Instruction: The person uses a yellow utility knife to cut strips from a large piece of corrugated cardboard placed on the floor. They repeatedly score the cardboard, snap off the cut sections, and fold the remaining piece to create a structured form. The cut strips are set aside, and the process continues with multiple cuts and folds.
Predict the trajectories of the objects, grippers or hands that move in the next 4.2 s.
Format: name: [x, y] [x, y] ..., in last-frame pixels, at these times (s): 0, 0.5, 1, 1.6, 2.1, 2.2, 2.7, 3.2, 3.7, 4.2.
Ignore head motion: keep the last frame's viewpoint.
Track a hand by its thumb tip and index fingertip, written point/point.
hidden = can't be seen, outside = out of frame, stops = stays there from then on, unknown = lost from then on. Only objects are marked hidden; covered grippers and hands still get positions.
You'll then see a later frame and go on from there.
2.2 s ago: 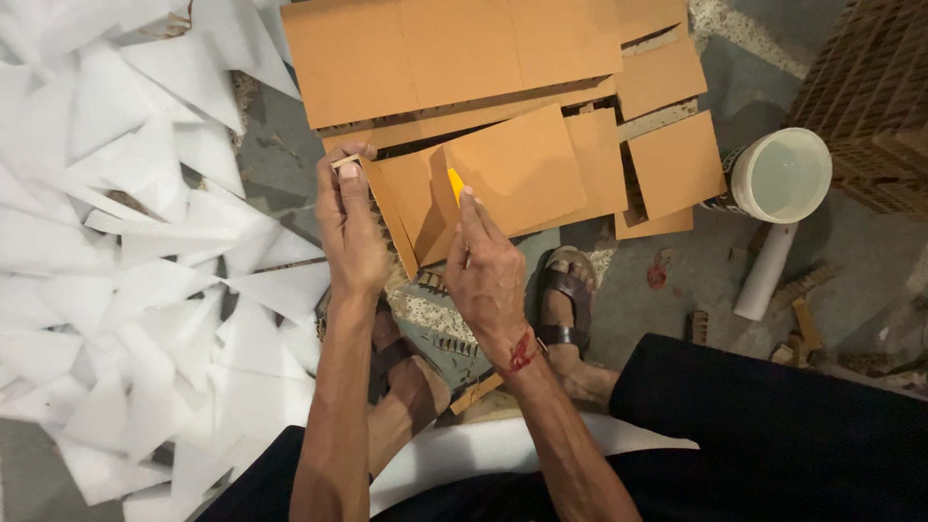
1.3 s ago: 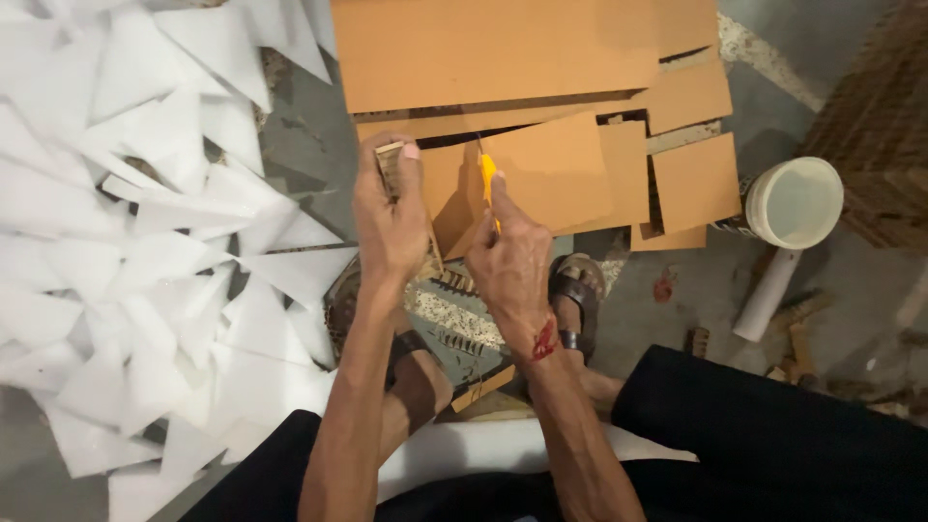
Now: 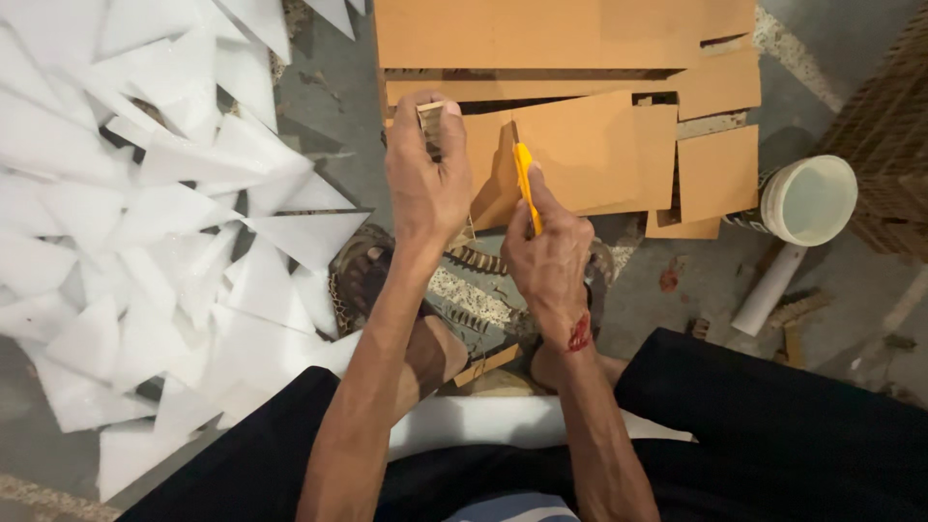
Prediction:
yellow utility knife: [526, 183] [537, 226] [542, 262] [542, 318] [544, 172] [532, 166] [527, 146] [539, 211] [560, 292] [671, 145]
left hand: [451, 107]/[443, 101] [450, 106]/[444, 101] [448, 106]/[442, 102] [452, 92]/[443, 82] [447, 89]/[438, 82] stops
right hand: [524, 202]/[537, 163] [534, 239]/[543, 200] [536, 274]/[545, 235] [533, 302]/[536, 267] [537, 182]/[554, 142] [527, 173]/[541, 133] [525, 152]/[529, 117] [536, 210]/[530, 179] [554, 288]/[566, 260] [638, 151]/[651, 124]

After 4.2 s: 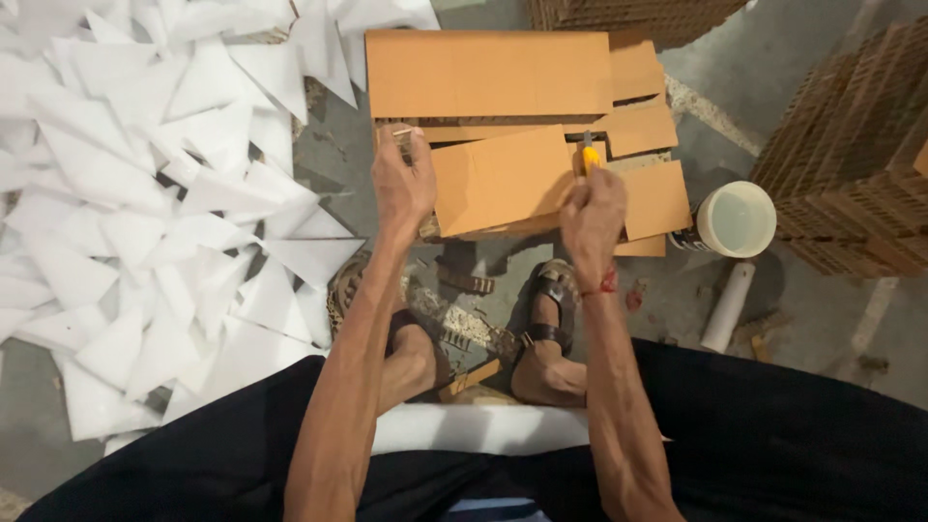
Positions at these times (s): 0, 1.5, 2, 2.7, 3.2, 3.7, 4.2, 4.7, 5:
scored cardboard panel with folding flaps: [483, 181] [565, 268] [601, 282] [575, 300] [521, 268] [523, 266] [519, 259] [517, 247] [534, 251]
narrow honeycomb cardboard strip: hidden hidden hidden hidden hidden [533, 217] [527, 213] [525, 183] [577, 157]
left hand: [417, 132]/[411, 131] [532, 272]/[514, 253] [570, 330]/[562, 309] [600, 330]/[588, 302] [566, 299]/[539, 259] [556, 305]/[548, 285] [556, 301]/[530, 279] [552, 282]/[534, 255] [563, 288]/[543, 260]
right hand: [579, 183]/[586, 162] [646, 205]/[614, 194] [684, 184]/[661, 220] [572, 239]/[558, 217] [566, 269]/[559, 227] [561, 257]/[561, 223] [567, 219]/[562, 211] [568, 235]/[566, 207] [604, 191]/[596, 190]

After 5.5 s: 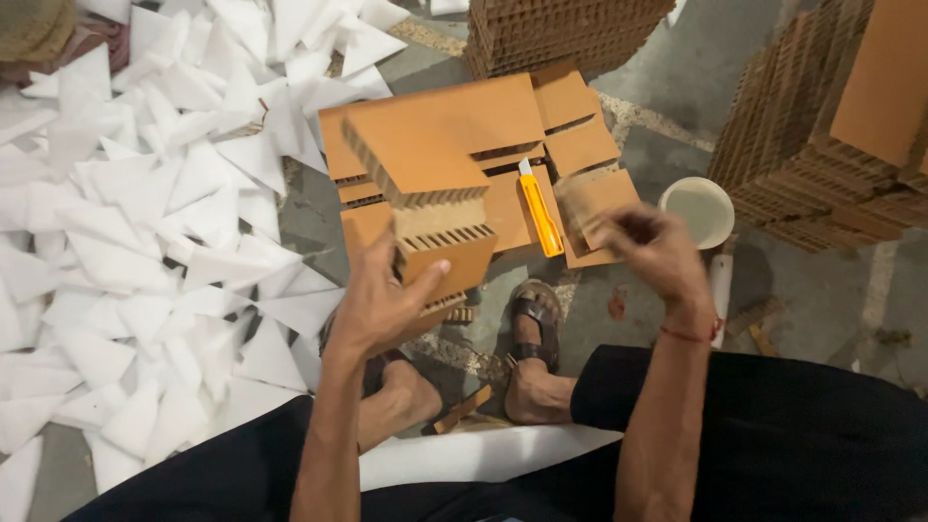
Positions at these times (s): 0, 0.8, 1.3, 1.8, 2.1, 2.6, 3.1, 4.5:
scored cardboard panel with folding flaps: [423, 210] [347, 191] [387, 208] [418, 236] [422, 231] [429, 230] [431, 238] hidden
narrow honeycomb cardboard strip: [583, 212] [475, 386] stops
left hand: [443, 264]/[424, 217] [381, 238]/[353, 218] [392, 243]/[377, 227] [357, 243]/[342, 232] [387, 239]/[361, 212] [401, 241]/[365, 206] [406, 241]/[372, 201] [440, 276]/[408, 197]
right hand: [598, 241]/[595, 228] [517, 257]/[491, 233] [502, 237]/[485, 214] [462, 211]/[479, 204] [450, 206]/[465, 189] [444, 205]/[457, 202] [451, 214]/[465, 215] [611, 206]/[634, 199]

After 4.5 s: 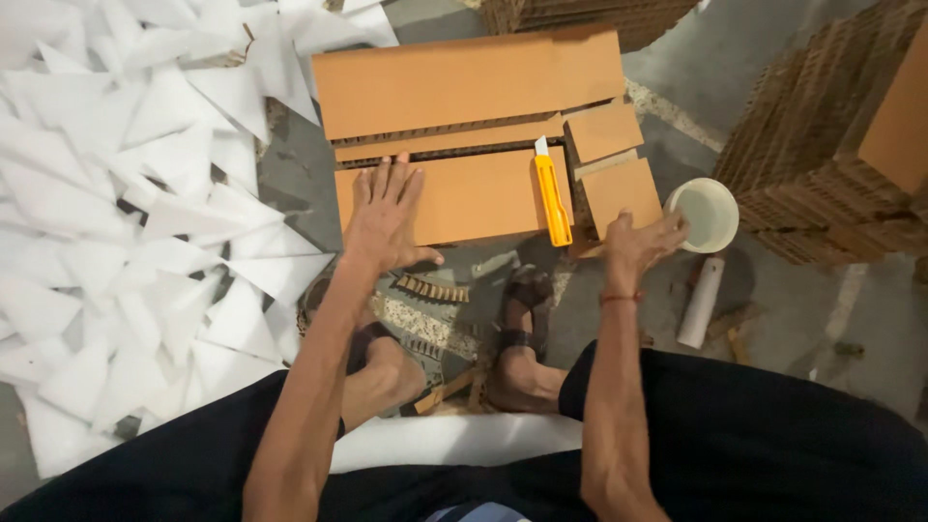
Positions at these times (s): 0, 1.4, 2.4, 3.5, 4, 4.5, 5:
yellow utility knife: [551, 194] [503, 185] [481, 254] [431, 194] [432, 218] [442, 274] [442, 291]
left hand: [441, 263]/[416, 170] [416, 253]/[421, 172] [414, 280]/[413, 181] [418, 265]/[402, 177] [412, 226]/[406, 174] [422, 262]/[405, 176] [422, 278]/[423, 184]
right hand: [623, 208]/[646, 204] [509, 198]/[510, 177] [480, 276]/[487, 237] [436, 202]/[437, 197] [435, 229]/[437, 225] [444, 292]/[450, 258] [440, 304]/[445, 265]

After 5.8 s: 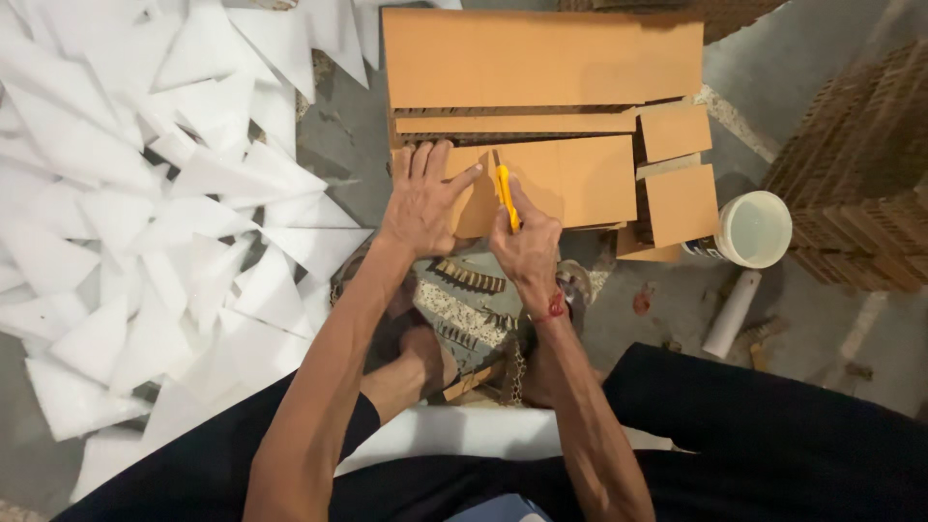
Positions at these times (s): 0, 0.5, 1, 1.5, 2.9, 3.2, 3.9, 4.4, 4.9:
yellow utility knife: [506, 194] [505, 193] [505, 191] [508, 190] [505, 189] [505, 208] [509, 254] [511, 266] [502, 332]
left hand: [451, 232]/[478, 166] [457, 237]/[479, 167] [455, 238]/[479, 167] [474, 243]/[479, 168] [451, 218]/[473, 157] [447, 238]/[470, 162] [469, 239]/[470, 163] stops
right hand: [503, 206]/[514, 172] [503, 203]/[513, 170] [503, 202]/[513, 169] [503, 202]/[512, 169] [505, 203]/[510, 173] [505, 220]/[511, 191] [511, 264]/[514, 233] [512, 276]/[516, 245] [509, 317]/[510, 294]

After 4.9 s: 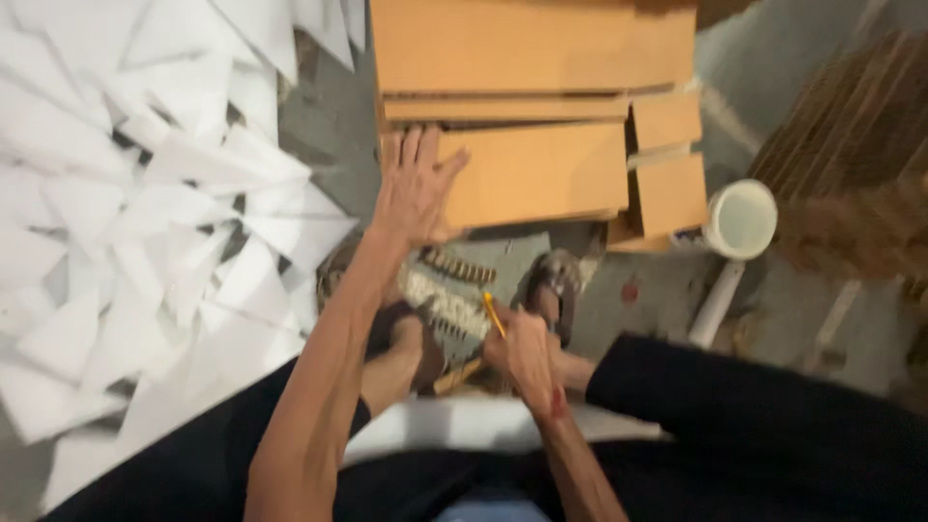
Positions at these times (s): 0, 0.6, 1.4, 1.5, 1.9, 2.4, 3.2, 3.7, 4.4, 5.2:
yellow utility knife: [496, 318] [495, 170] [498, 184] [501, 213] [502, 268] [485, 166] [480, 198] [558, 227] [538, 179] [535, 173]
left hand: [460, 223]/[471, 140] [455, 226]/[463, 148] [458, 219]/[467, 144] [458, 224]/[465, 145] [462, 229]/[462, 146] [439, 195]/[455, 147] [456, 192]/[447, 143] [480, 246]/[475, 147] [504, 228]/[508, 157] [490, 219]/[511, 156]
right hand: [503, 303]/[504, 280] [495, 181]/[506, 152] [498, 196]/[498, 188] [503, 223]/[500, 203] [500, 279]/[503, 246] [484, 180]/[490, 148] [485, 209]/[479, 194] [554, 242]/[569, 210] [534, 191]/[543, 161] [530, 192]/[543, 161]

